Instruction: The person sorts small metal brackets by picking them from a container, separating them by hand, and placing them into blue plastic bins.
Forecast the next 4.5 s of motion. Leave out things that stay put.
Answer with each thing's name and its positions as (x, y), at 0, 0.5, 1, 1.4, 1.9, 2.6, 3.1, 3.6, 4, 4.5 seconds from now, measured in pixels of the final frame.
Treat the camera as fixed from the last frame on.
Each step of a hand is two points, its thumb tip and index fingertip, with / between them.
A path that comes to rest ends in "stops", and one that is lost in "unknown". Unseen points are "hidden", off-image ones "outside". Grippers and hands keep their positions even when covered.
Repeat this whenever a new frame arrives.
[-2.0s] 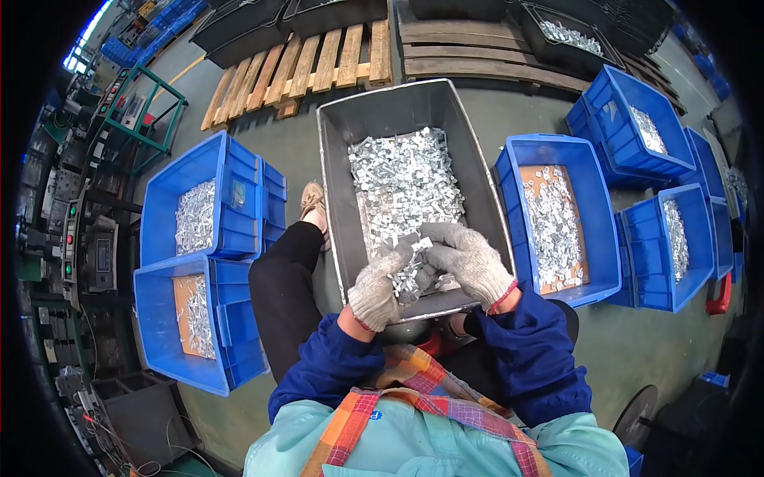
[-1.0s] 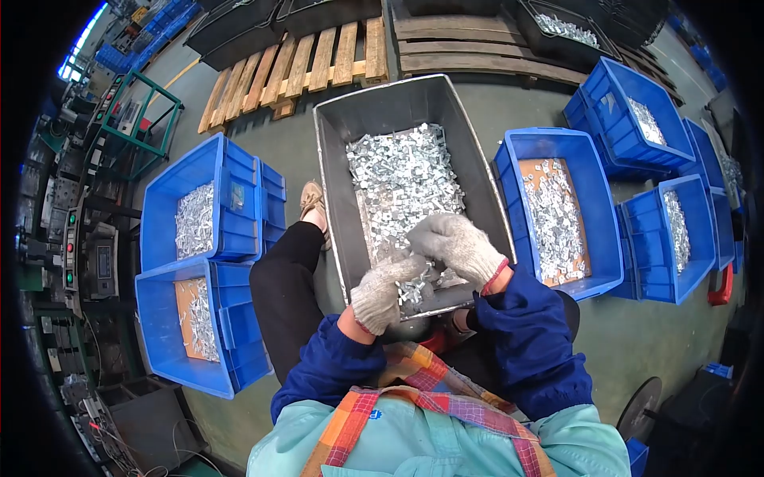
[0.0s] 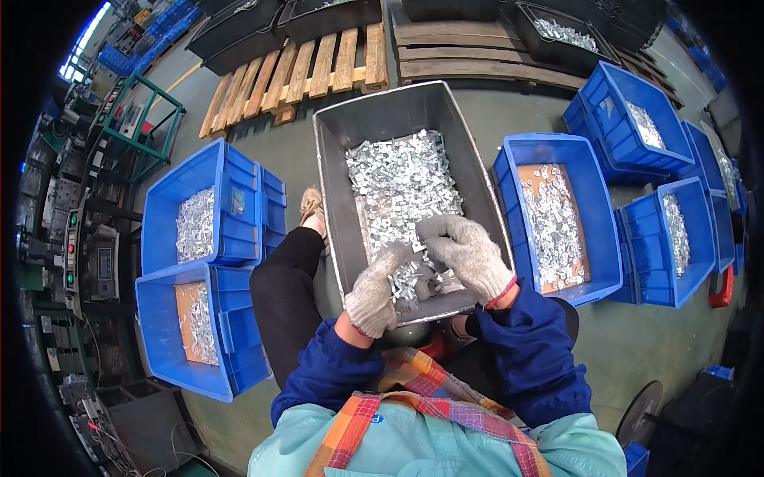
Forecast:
handful of small metal brackets: (403, 281) (406, 285) (406, 283) (407, 284) (406, 283) (413, 280) (405, 288) (188, 323) (202, 322) (376, 271)
left hand: (396, 247)/(413, 251) (398, 249)/(416, 252) (393, 248)/(413, 249) (390, 249)/(413, 247) (400, 246)/(413, 249) (403, 252)/(413, 237) (401, 263)/(411, 258) (163, 312)/(174, 306) (178, 311)/(184, 302) (355, 236)/(381, 232)
right hand: (430, 242)/(422, 231) (428, 248)/(419, 239) (428, 248)/(420, 237) (425, 258)/(420, 252) (424, 244)/(420, 236) (438, 230)/(434, 219) (420, 251)/(415, 242) (415, 240)/(413, 224) (427, 211)/(413, 226) (432, 224)/(423, 213)

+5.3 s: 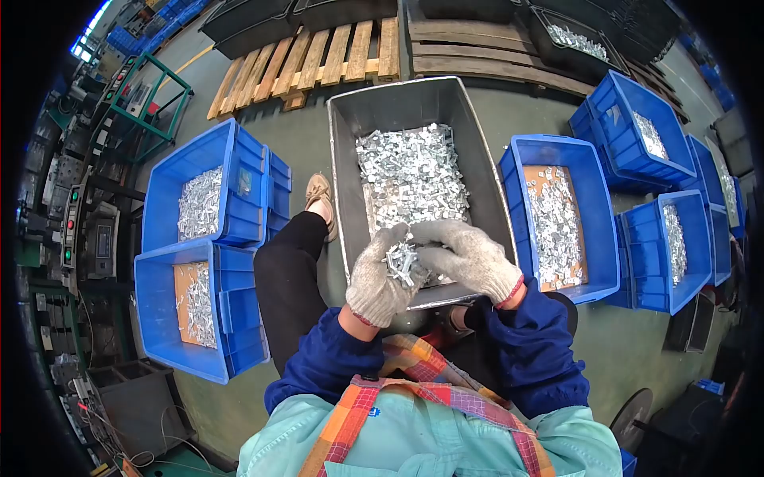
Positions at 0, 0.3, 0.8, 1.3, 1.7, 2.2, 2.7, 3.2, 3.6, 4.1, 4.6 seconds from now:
handful of small metal brackets: (401, 262) (406, 267) (413, 284) (411, 285) (409, 282) (407, 278) (410, 272) (414, 279) stops
small silver metal bracket: hidden hidden hidden (429, 249) (435, 241) (443, 232) (464, 222) hidden hidden hidden hidden
left hand: (383, 229)/(406, 227) (393, 231)/(415, 232) (408, 245)/(428, 251) (414, 258)/(423, 248) (410, 254)/(416, 251) (404, 250)/(412, 241) (402, 243)/(425, 234) (402, 243)/(426, 227) (408, 250)/(426, 232) (405, 246)/(423, 229) (405, 244)/(429, 248)
right hand: (427, 253)/(418, 235) (428, 266)/(419, 248) (437, 252)/(428, 235) (440, 247)/(425, 227) (449, 214)/(446, 214) (458, 205)/(442, 211) (475, 201)/(463, 201) (427, 250)/(427, 261) (428, 252)/(429, 265) (434, 265)/(427, 253) (445, 243)/(435, 231)

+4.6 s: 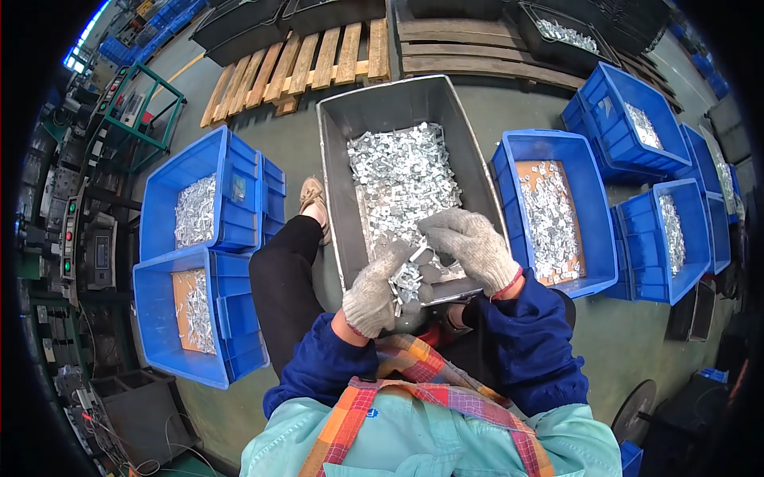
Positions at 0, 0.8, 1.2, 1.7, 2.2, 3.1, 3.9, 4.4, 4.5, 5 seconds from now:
handful of small metal brackets: (405, 284) (405, 290) (406, 288) (184, 290) (381, 269) (405, 275) (406, 293) (404, 288) (405, 287) (381, 295)
left hand: (395, 244)/(420, 246) (408, 272)/(411, 264) (405, 260)/(415, 259) (163, 282)/(170, 277) (368, 235)/(390, 230) (392, 240)/(409, 224) (407, 262)/(419, 259) (401, 263)/(405, 259) (405, 260)/(412, 259) (374, 268)/(384, 262)
right hand: (435, 241)/(425, 229) (429, 237)/(418, 237) (433, 226)/(434, 219) (436, 218)/(441, 203) (428, 235)/(418, 218) (426, 243)/(420, 236) (432, 243)/(426, 245) (436, 248)/(423, 241) (434, 250)/(421, 241) (424, 234)/(417, 241)

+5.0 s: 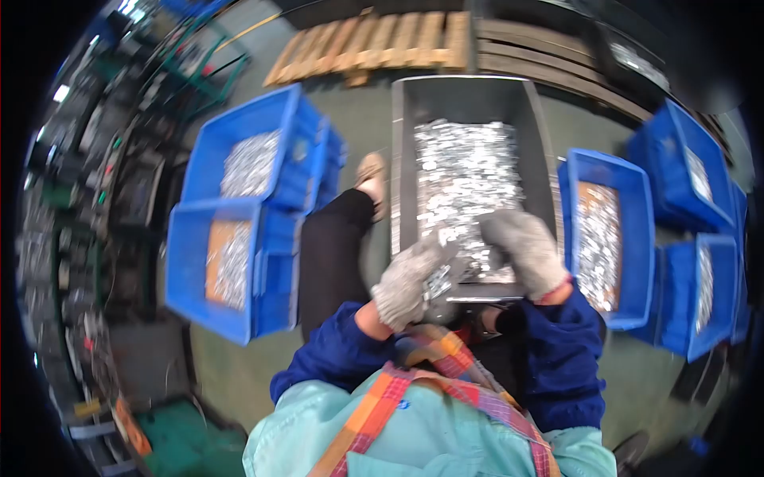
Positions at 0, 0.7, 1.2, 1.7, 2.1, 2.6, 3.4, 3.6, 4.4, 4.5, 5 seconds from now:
handful of small metal brackets: (437, 283) (342, 244) (458, 266) (459, 270) (455, 279) (456, 280) (452, 284) (390, 264) (448, 263) (453, 265) (453, 272)
small silver metal bracket: hidden hidden hidden hidden hidden (475, 235) (462, 235) (381, 217) hidden hidden hidden
left hand: (437, 254)/(446, 250) (324, 209)/(341, 208) (443, 210)/(470, 214) (453, 228)/(477, 228) (459, 260)/(465, 252) (458, 255)/(463, 253) (462, 259)/(467, 255) (376, 231)/(386, 229) (439, 225)/(464, 227) (445, 229)/(471, 234) (455, 228)/(479, 235)
right hand: (494, 230)/(485, 236) (481, 233)/(472, 233) (471, 250)/(463, 239) (478, 252)/(466, 237) (485, 243)/(476, 240) (488, 246)/(480, 229) (483, 242)/(476, 230) (486, 237)/(478, 226) (494, 246)/(483, 231) (491, 243)/(483, 228) (468, 268)/(468, 262)

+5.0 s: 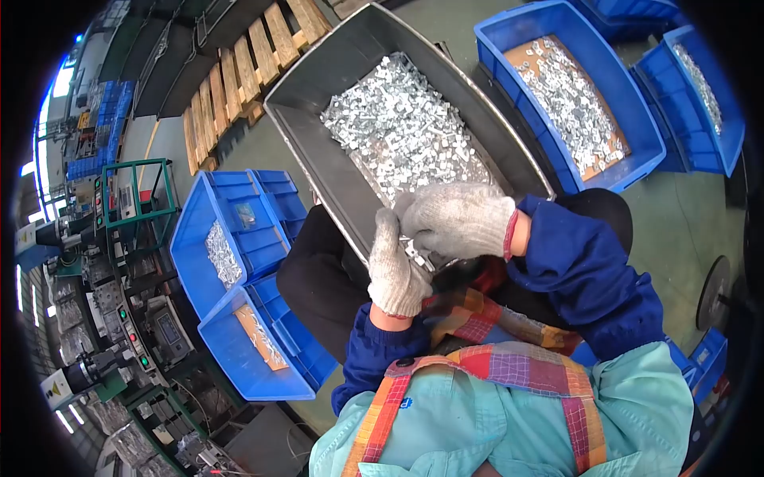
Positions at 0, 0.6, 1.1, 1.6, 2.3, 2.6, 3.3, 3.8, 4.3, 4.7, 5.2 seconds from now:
handful of small metal brackets: (413, 252) (417, 249) (422, 251) (404, 252) (405, 245) (408, 240) (415, 254) (419, 259) (411, 257) (246, 314) (345, 244)
small silver metal bracket: hidden hidden (408, 209) (405, 185) hidden hidden hidden hidden hidden hidden hidden
left hand: (384, 211)/(418, 195) (381, 217)/(420, 202) (402, 227)/(415, 213) (365, 222)/(400, 212) (359, 225)/(397, 202) (368, 221)/(407, 202) (397, 229)/(408, 216) (420, 251)/(418, 230) (409, 247)/(406, 233) (227, 316)/(234, 311) (311, 236)/(326, 219)
right hand: (419, 244)/(419, 234) (422, 232)/(409, 223) (421, 209)/(426, 210) (416, 185)/(402, 180) (415, 237)/(402, 221) (415, 225)/(404, 217) (422, 230)/(428, 226) (427, 235)/(434, 232) (415, 191)/(411, 195) (402, 193)/(402, 191) (402, 202)/(399, 195)

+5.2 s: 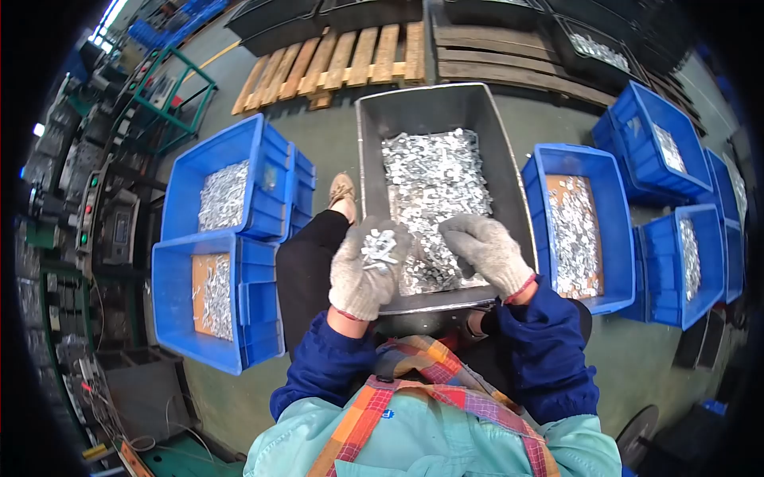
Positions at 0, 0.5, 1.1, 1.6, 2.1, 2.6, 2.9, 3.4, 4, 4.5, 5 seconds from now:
handful of small metal brackets: (378, 248) (426, 255) (422, 261) (424, 269) (423, 286) (428, 292) (426, 289) (421, 258) (417, 258) (423, 276) (424, 276)
small silver metal bracket: hidden hidden hidden (440, 242) (444, 249) (448, 255) (466, 248) (501, 232) (441, 243) (445, 251) (440, 259)
left hand: (356, 225)/(375, 220) (399, 232)/(423, 224) (408, 237)/(422, 228) (413, 236)/(436, 238) (428, 255)/(437, 257) (439, 269)/(445, 272) (434, 263)/(440, 260) (393, 232)/(422, 228) (397, 233)/(422, 233) (426, 247)/(433, 243) (423, 249)/(438, 254)
right hand: (450, 239)/(445, 234) (447, 253)/(438, 234) (465, 231)/(467, 212) (453, 255)/(445, 246) (459, 247)/(449, 224) (453, 258)/(442, 241) (462, 234)/(454, 227) (504, 206)/(490, 201) (453, 248)/(447, 244) stops

